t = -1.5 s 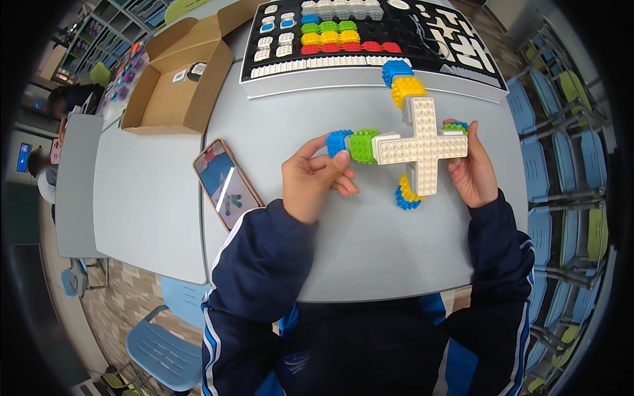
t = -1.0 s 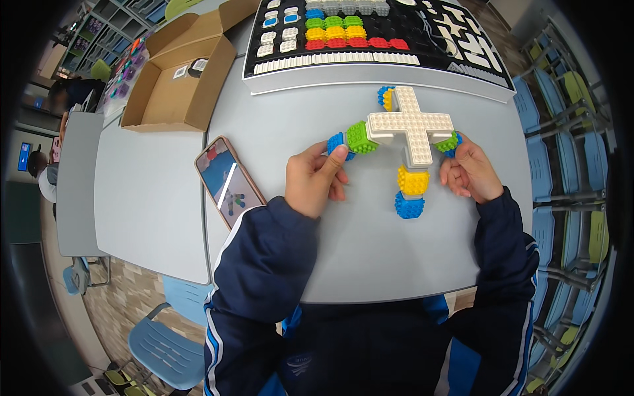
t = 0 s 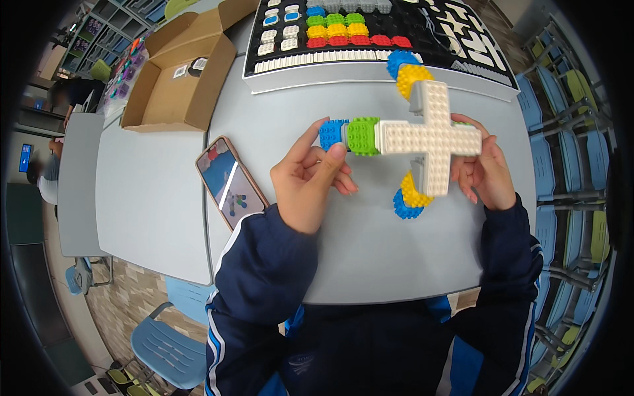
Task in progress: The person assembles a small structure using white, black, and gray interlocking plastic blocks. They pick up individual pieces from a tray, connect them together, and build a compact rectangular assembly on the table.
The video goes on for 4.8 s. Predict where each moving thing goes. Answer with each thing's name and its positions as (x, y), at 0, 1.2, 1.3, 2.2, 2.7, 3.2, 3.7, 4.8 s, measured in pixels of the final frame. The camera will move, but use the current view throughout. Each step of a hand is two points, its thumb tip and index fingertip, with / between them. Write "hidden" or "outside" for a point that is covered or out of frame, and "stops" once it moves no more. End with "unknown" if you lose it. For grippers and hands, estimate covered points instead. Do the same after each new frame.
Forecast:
cross-shaped assembly with colored block arms: (432, 139) (392, 148) (393, 149) (385, 154) (383, 161) (390, 158) stops
left hand: (340, 145)/(327, 121) (363, 166)/(330, 99) (363, 167)/(337, 108) (352, 172)/(332, 132) (352, 187)/(330, 149) (358, 185)/(339, 148) (355, 183)/(340, 147) (360, 181)/(344, 146)
right hand: (485, 130)/(453, 119) (424, 170)/(433, 99) (425, 171)/(433, 103) (428, 12)/(417, 3) (376, 0)/outside outside stops

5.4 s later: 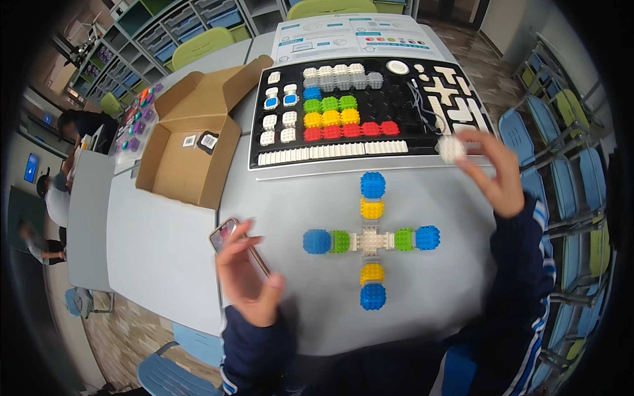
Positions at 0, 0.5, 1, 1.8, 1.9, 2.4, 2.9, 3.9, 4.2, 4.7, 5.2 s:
white studded rounded block: (451, 148) (444, 219) stops
white joint block with blue face: (289, 96) (289, 96) (297, 93) (329, 124) (360, 211) (445, 299) (447, 198) (435, 200) stops
left hand: (282, 275)/(237, 236) (287, 102)/(290, 92) (284, 100)/(288, 92) (281, 134)/(296, 110) (316, 223)/(307, 180) (380, 324)/(396, 313) (367, 277)/(383, 269) (363, 272)/(383, 251) (370, 273)/(382, 251) (358, 275)/(382, 252) (354, 276)/(377, 254)
right hand: (461, 162)/(460, 136) (439, 231)/(435, 216) (433, 234)/(429, 219) (447, 228)/(448, 211) (462, 232)/(471, 210) (431, 296)/(449, 258) (437, 198)/(439, 168) (446, 216)/(450, 205) (446, 216)/(450, 204) (443, 220)/(448, 206) (450, 150)/(450, 138)

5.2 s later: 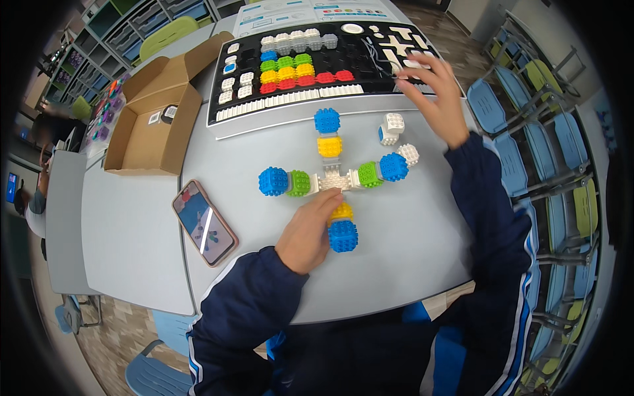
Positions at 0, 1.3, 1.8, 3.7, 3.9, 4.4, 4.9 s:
cross-shaped assembly with colored block arms: (334, 180) (334, 180) (334, 180) (340, 184) (330, 177) (254, 175) (235, 162)
left hand: (322, 230)/(341, 199) (328, 228)/(344, 192) (335, 229)/(341, 190) (323, 190)/(322, 171) (310, 185)/(308, 166) (244, 188)/(226, 182) (226, 185)/(215, 177)
right hand: (404, 88)/(402, 77) (428, 149)/(424, 131) (364, 65)/(357, 46) (370, 192)/(365, 174) (363, 185)/(346, 155) (410, 182)/(399, 164) (414, 177)/(405, 152)

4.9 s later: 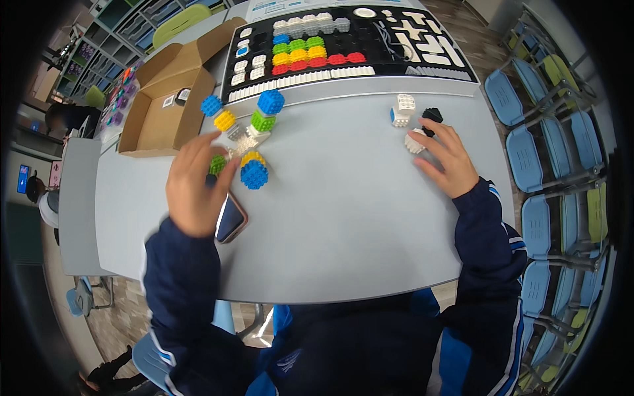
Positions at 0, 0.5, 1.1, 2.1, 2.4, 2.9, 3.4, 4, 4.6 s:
white studded rounded block: (415, 143) (415, 143) (415, 143) (415, 143) (415, 143) (415, 143) (415, 143) (365, 182) (394, 115)
white joint block with blue face: (402, 110) (402, 110) (392, 106) (321, 188) (326, 176) (340, 142) (334, 150) (325, 137) (323, 138)
left hand: (229, 166)/(218, 159) (204, 231)/(202, 214) (326, 257)/(336, 254) (331, 203)/(317, 174) (336, 193)/(321, 169) (345, 160)/(338, 137) (335, 147)/(313, 115) (337, 153)/(324, 125) (339, 154)/(325, 122)
right hand: (420, 160)/(410, 133) (414, 163)/(403, 144) (396, 137)/(398, 101) (348, 199)/(336, 159) (351, 189)/(343, 153) (352, 151)/(347, 120) (351, 166)/(352, 145) (368, 189)/(362, 161) (363, 76)/(381, 75)

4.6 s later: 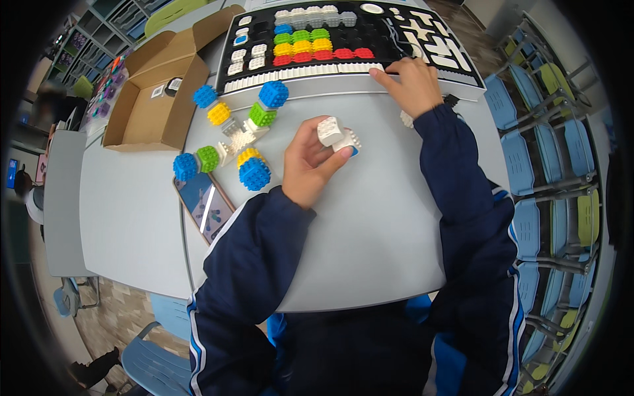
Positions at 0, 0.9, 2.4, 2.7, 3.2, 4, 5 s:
white joint block with blue face: (338, 137) (349, 140) (354, 153) (352, 157) (354, 158) (362, 168) (355, 151)
small white connector plate: (380, 68) (393, 60) (373, 177) (373, 181) (371, 183) (376, 194) hidden
left hand: (349, 154)/(334, 119) (357, 157)/(343, 127) (354, 159)/(340, 130) (357, 165)/(340, 132) (357, 167)/(341, 134) (368, 184)/(354, 139) (353, 174)/(343, 129)
right hand: (375, 74)/(392, 75) (384, 69)/(397, 79) (373, 174)/(377, 146) (369, 181)/(363, 146) (368, 183)/(363, 149) (385, 192)/(370, 162) (368, 167)/(364, 143)

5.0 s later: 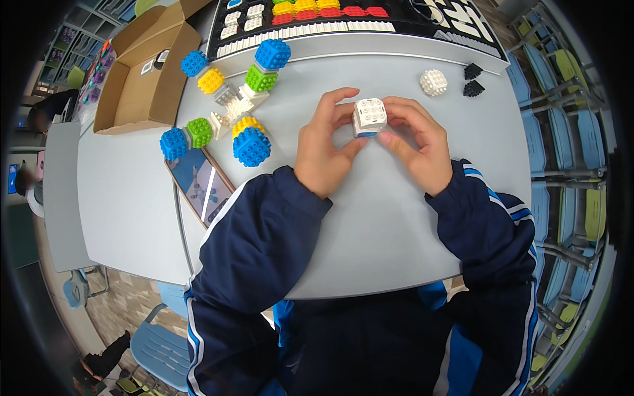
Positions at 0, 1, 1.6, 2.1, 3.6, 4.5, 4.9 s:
white studded rounded block: (433, 82) (433, 82) (433, 82) (433, 82) (418, 131) (384, 177) (381, 170)
left hand: (367, 144)/(355, 93) (373, 144)/(366, 112) (372, 144)/(367, 113) (368, 141)/(363, 114) (367, 139)/(363, 103) (382, 138)/(361, 97) (361, 141)/(371, 112)
right hand: (383, 137)/(380, 109) (379, 144)/(380, 112) (384, 140)/(384, 111) (387, 139)/(384, 112) (415, 147)/(422, 118) (389, 194)/(386, 165) (391, 189)/(386, 163)

